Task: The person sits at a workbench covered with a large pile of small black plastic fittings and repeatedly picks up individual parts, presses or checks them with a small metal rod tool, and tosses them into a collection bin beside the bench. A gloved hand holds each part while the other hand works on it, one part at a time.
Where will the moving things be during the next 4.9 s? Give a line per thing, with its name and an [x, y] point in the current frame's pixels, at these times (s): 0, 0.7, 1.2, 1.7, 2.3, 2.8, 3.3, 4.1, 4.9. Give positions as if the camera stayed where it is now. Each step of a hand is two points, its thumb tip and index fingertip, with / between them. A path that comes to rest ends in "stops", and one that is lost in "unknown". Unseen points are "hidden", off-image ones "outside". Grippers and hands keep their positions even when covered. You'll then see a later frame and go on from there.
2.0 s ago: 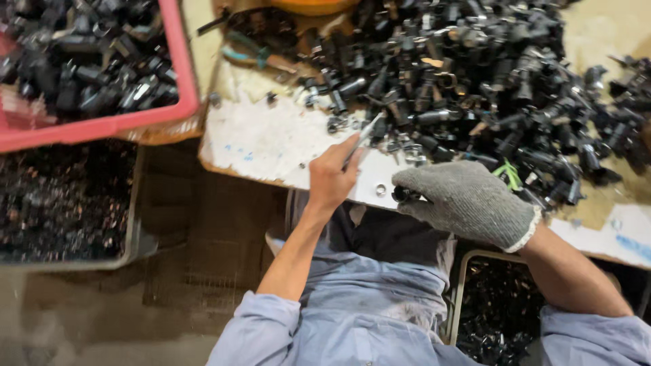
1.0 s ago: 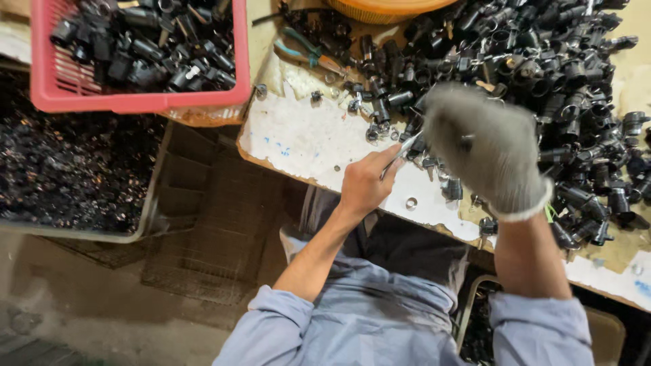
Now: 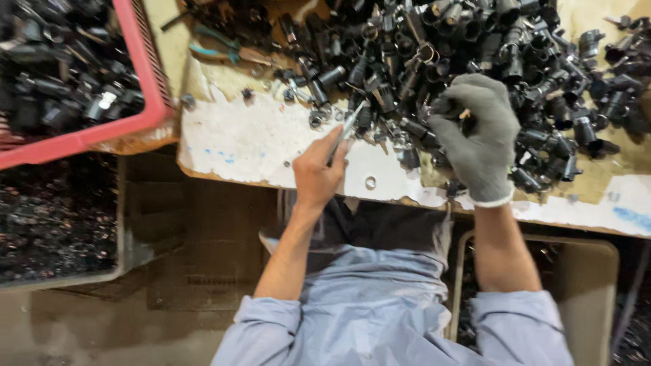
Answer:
gray metal rod tool: [346, 129] [346, 132] [348, 122] [334, 139] stops
black plastic lock barrel: [455, 112] [423, 187] [425, 173] [406, 233] [403, 258] [406, 261] [374, 240] [393, 254] [417, 261]
left hand: [345, 143]/[340, 125] [344, 143]/[341, 125] [346, 144]/[342, 122] [413, 235]/[411, 210] [376, 259]/[394, 247] [401, 265]/[396, 260] [379, 228]/[378, 231] [390, 253]/[380, 260] [407, 260]/[403, 260]
right hand: [438, 120]/[450, 102] [407, 164]/[411, 176] [405, 154]/[416, 162] [422, 223]/[421, 215] [417, 275]/[402, 258] [435, 236]/[432, 249] [379, 256]/[371, 250] [399, 256]/[406, 255] [435, 222]/[429, 233]

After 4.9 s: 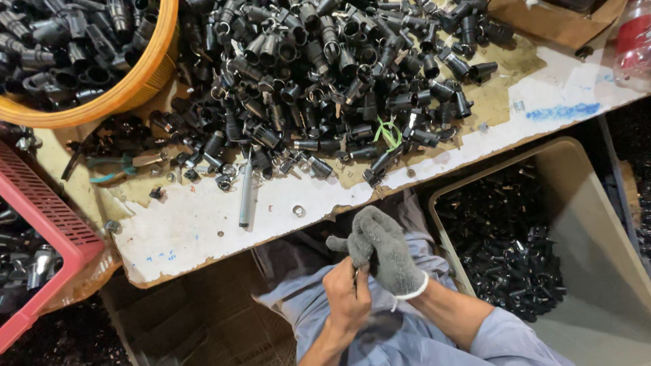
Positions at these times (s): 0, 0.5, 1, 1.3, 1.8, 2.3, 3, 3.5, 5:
gray metal rod tool: [246, 192] [246, 192] [246, 192] [246, 192] [246, 192] [246, 192] [246, 192] [246, 192] [321, 202]
black plastic lock barrel: [370, 260] [361, 263] [340, 271] [346, 259] [336, 234] [325, 181] [336, 177] [341, 169] [350, 177]
black-headed keys on a ring: hidden hidden hidden hidden hidden [307, 194] [290, 211] [285, 190] [285, 186]
left hand: [365, 262]/[363, 263] [354, 282]/[358, 284] [347, 277]/[346, 265] [351, 268]/[351, 254] [335, 247]/[336, 231] [318, 193]/[308, 190] [297, 199]/[292, 196] [293, 183]/[279, 170] [320, 222]/[312, 201]
right hand: [363, 219]/[363, 231] [366, 275]/[353, 266] [335, 294]/[330, 277] [340, 283]/[331, 264] [335, 249]/[322, 235] [329, 168]/[320, 165] [323, 182]/[322, 174] [329, 171]/[333, 161] [353, 153]/[349, 159]

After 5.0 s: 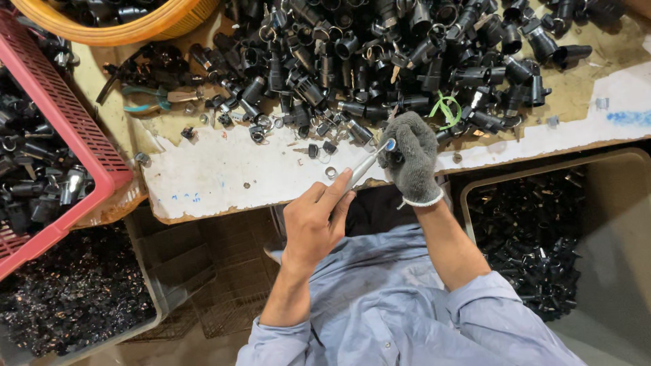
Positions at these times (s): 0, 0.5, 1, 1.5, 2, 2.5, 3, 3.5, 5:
gray metal rod tool: [359, 173] [353, 173] [372, 167] [377, 166] [385, 165] [384, 147] [260, 144] [247, 150] [215, 169]
black plastic lock barrel: [392, 151] [386, 155] [393, 148] [396, 144] [398, 141] [400, 138] [404, 127] [398, 129] [399, 149]
left hand: [353, 194]/[349, 171] [347, 185]/[348, 163] [370, 179]/[369, 155] [378, 175]/[371, 154] [385, 179]/[376, 159] [380, 165]/[375, 143] [268, 161]/[255, 143] [316, 161]/[305, 144] [221, 179]/[207, 169]
right hand: [401, 126]/[395, 132] [381, 138]/[380, 144] [411, 125]/[397, 126] [416, 115]/[397, 118] [415, 119]/[399, 123] [427, 120]/[402, 120] [393, 139]/[409, 113] [378, 132]/[394, 111] [371, 134]/[382, 136]

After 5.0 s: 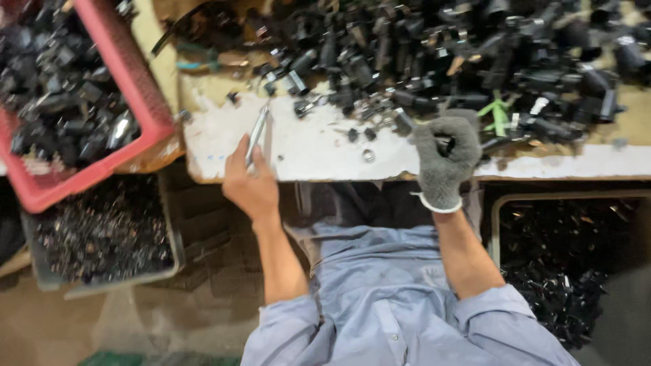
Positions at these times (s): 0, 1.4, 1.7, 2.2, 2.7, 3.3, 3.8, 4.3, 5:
gray metal rod tool: [256, 135] [264, 117] [275, 141] [325, 170] [273, 119] [257, 117] stops
black plastic lock barrel: [445, 145] [412, 134] [375, 136] [353, 143] [374, 126] stops
left hand: [257, 147]/[246, 135] [271, 115]/[258, 109] [285, 135]/[277, 126] [333, 164]/[327, 148] [282, 130]/[272, 115] [294, 103]/[291, 99] [240, 68]/[234, 63] [216, 51]/[212, 40] [242, 59]/[242, 55]
right hand: [417, 126]/[429, 129] [387, 129]/[392, 120] [357, 136]/[355, 132] [336, 151]/[338, 136] [360, 123]/[357, 120] [365, 123]/[365, 117] [363, 121]/[361, 119] stops

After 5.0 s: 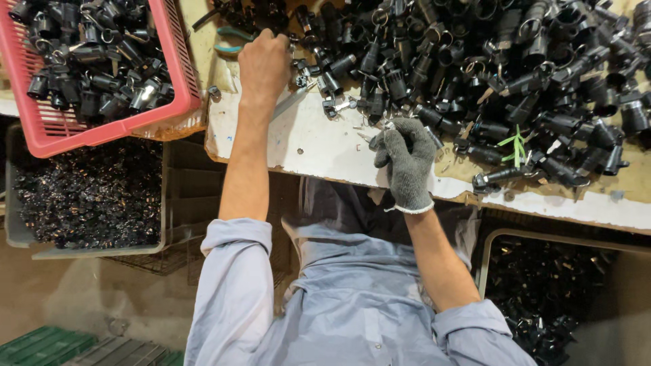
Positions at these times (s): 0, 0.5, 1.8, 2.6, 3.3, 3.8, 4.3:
black plastic lock barrel: [401, 136] [400, 135] [371, 179] [627, 166] [625, 168] [623, 170] [519, 185]
left hand: [282, 50]/[283, 47] [292, 60]/[296, 48] [338, 147]/[348, 151] outside outside [650, 144]/outside [420, 178]/[417, 170]
right hand: [388, 131]/[386, 127] [389, 131]/[387, 126] [361, 181]/[367, 169] [629, 144]/[631, 150] [578, 146]/[587, 145] [630, 145]/[636, 148] [520, 160]/[535, 159]

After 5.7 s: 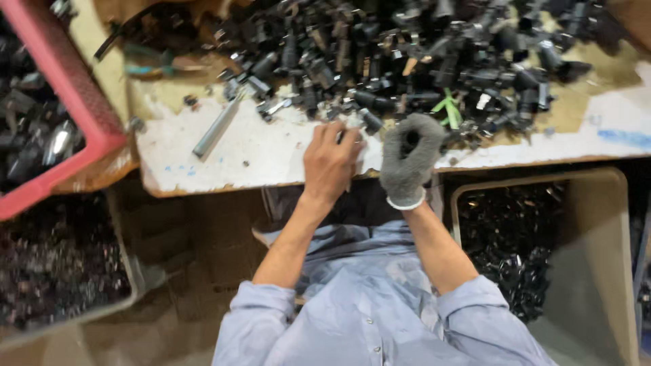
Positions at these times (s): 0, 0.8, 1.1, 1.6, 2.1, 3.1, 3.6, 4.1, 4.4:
black plastic lock barrel: [409, 140] [454, 168] [456, 172] hidden hidden hidden hidden hidden hidden
left hand: [360, 142]/[356, 129] [342, 138]/[338, 134] [341, 138]/[338, 133] [343, 138]/[341, 133] [341, 137]/[339, 133] [337, 148]/[339, 138] [342, 143]/[343, 135] stops
right hand: [394, 129]/[408, 123] [446, 167]/[458, 154] [441, 168]/[456, 167] [554, 117]/[556, 126] [635, 59]/[629, 59] [362, 155]/[365, 142] outside outside [397, 170]/[407, 156]

